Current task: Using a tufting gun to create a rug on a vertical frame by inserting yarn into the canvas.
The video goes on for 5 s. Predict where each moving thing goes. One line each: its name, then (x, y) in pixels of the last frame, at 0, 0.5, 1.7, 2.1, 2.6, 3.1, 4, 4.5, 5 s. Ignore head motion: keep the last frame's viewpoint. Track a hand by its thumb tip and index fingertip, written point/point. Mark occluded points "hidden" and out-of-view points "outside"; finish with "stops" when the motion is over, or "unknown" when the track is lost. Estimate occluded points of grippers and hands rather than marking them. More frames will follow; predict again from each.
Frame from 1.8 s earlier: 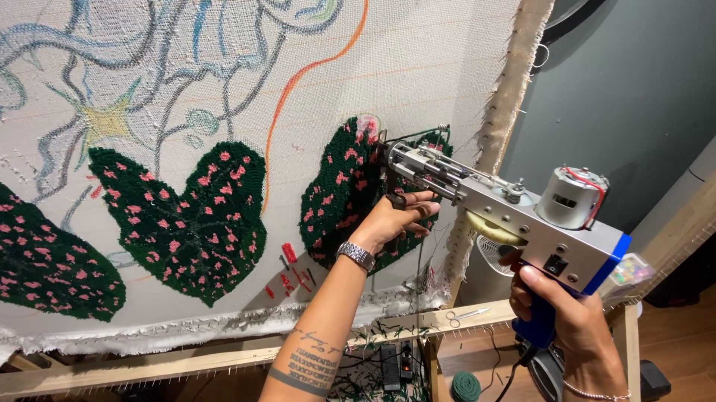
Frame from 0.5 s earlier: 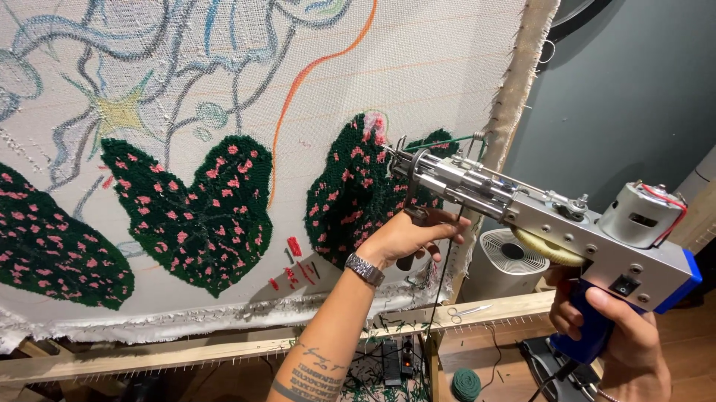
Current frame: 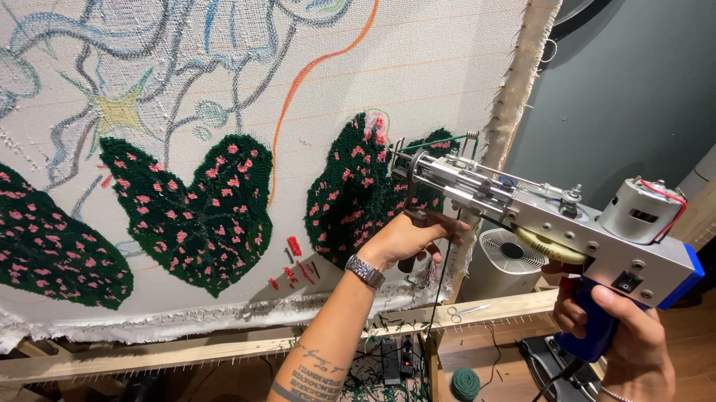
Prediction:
silver and blue tufting gun: (568, 237) (564, 235) (538, 232) (528, 231) (529, 234) (526, 235) (536, 225) (541, 217) (545, 216)
left hand: (448, 227)/(465, 227) (448, 230)/(466, 229) (448, 229)/(446, 234) (433, 217)/(441, 217) (439, 211)/(440, 203) (439, 212)/(437, 203) (442, 204)/(440, 194) (440, 196)/(440, 184) (445, 191)/(444, 179)
right hand: (602, 292)/(577, 265) (602, 292)/(576, 264) (559, 280)/(534, 266) (534, 276)/(528, 269) (533, 280)/(516, 273) (532, 281)/(515, 273) (541, 274)/(522, 264) (545, 267)/(525, 259) (550, 264)/(529, 254)

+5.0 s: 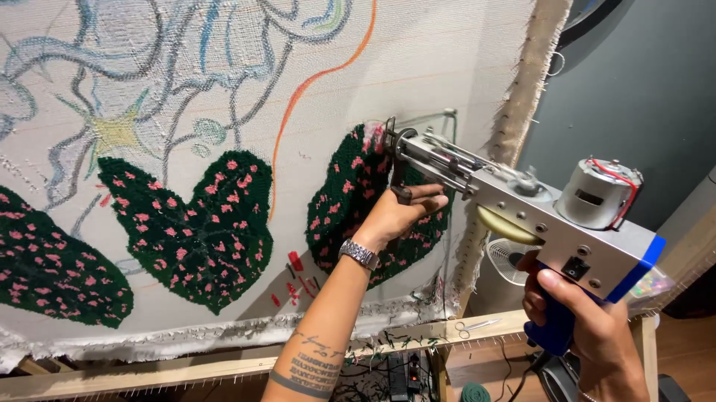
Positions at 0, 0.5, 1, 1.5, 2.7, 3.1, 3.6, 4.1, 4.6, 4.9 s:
silver and blue tufting gun: (541, 224) (550, 227) (548, 225) (557, 228) (569, 234) (578, 241) (576, 240) (564, 238) (548, 239) (544, 238)
left hand: (441, 200)/(441, 188) (444, 204)/(444, 189) (444, 200)/(443, 186) (436, 202)/(446, 185) (456, 223)/(468, 225) (460, 233)/(471, 233) (457, 231)/(472, 233) (451, 233)/(461, 238) (440, 240)/(441, 247) (440, 239)/(440, 246)
right hand: (547, 275)/(526, 263) (556, 277)/(544, 264) (552, 278)/(537, 265) (566, 281)/(552, 270) (610, 295)/(578, 264) (617, 303)/(577, 275) (616, 301)/(581, 276) (605, 301)/(569, 271) (578, 292)/(566, 276) (573, 290)/(564, 278)

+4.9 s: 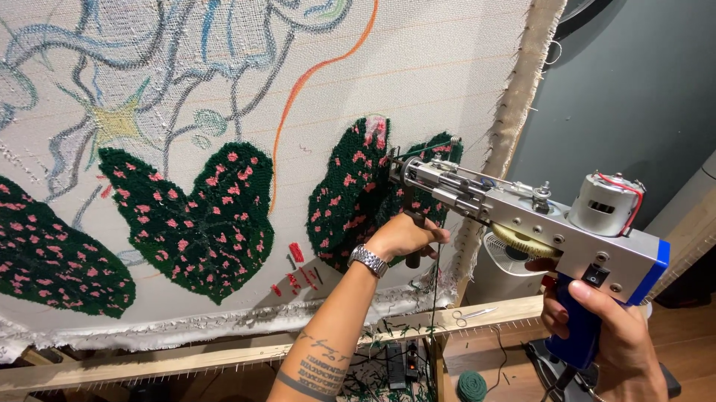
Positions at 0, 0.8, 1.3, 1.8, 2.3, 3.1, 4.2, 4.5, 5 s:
silver and blue tufting gun: (548, 233) (516, 241) (524, 239) (526, 241) (528, 241) (534, 242) (533, 240) (538, 238) (540, 238)
left hand: (442, 235)/(442, 242) (398, 213)/(389, 234) (400, 214)/(387, 238) (400, 213)/(388, 238) (400, 211)/(390, 235) (402, 210)/(390, 234) stops
right hand: (578, 286)/(569, 273) (512, 293)/(514, 289) (524, 288)/(513, 281) (526, 291)/(515, 283) (530, 289)/(520, 280) (534, 288)/(523, 276) (536, 286)/(522, 275) stops

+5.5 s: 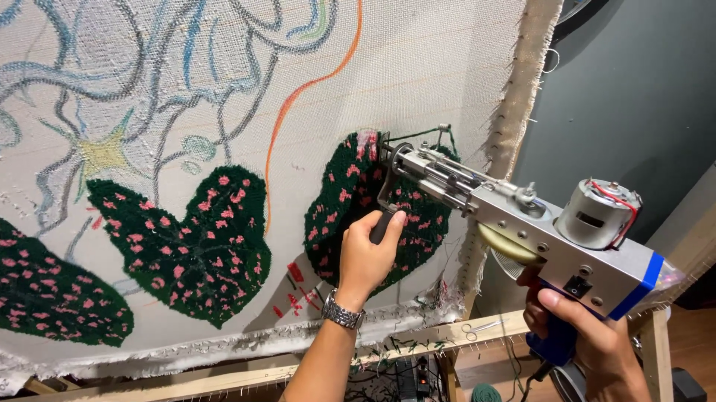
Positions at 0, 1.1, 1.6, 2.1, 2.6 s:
silver and blue tufting gun: (544, 242) (602, 258) (656, 257) (612, 256) (604, 253)
left hand: (402, 213)/(390, 239) (484, 236)/(497, 219) (508, 240)/(524, 238) (488, 255)/(501, 252) (473, 249)/(495, 248)
right hand: (547, 295)/(534, 278) (636, 327)/(605, 300) (685, 330)/(634, 308) (655, 321)/(603, 293) (649, 317)/(598, 288)

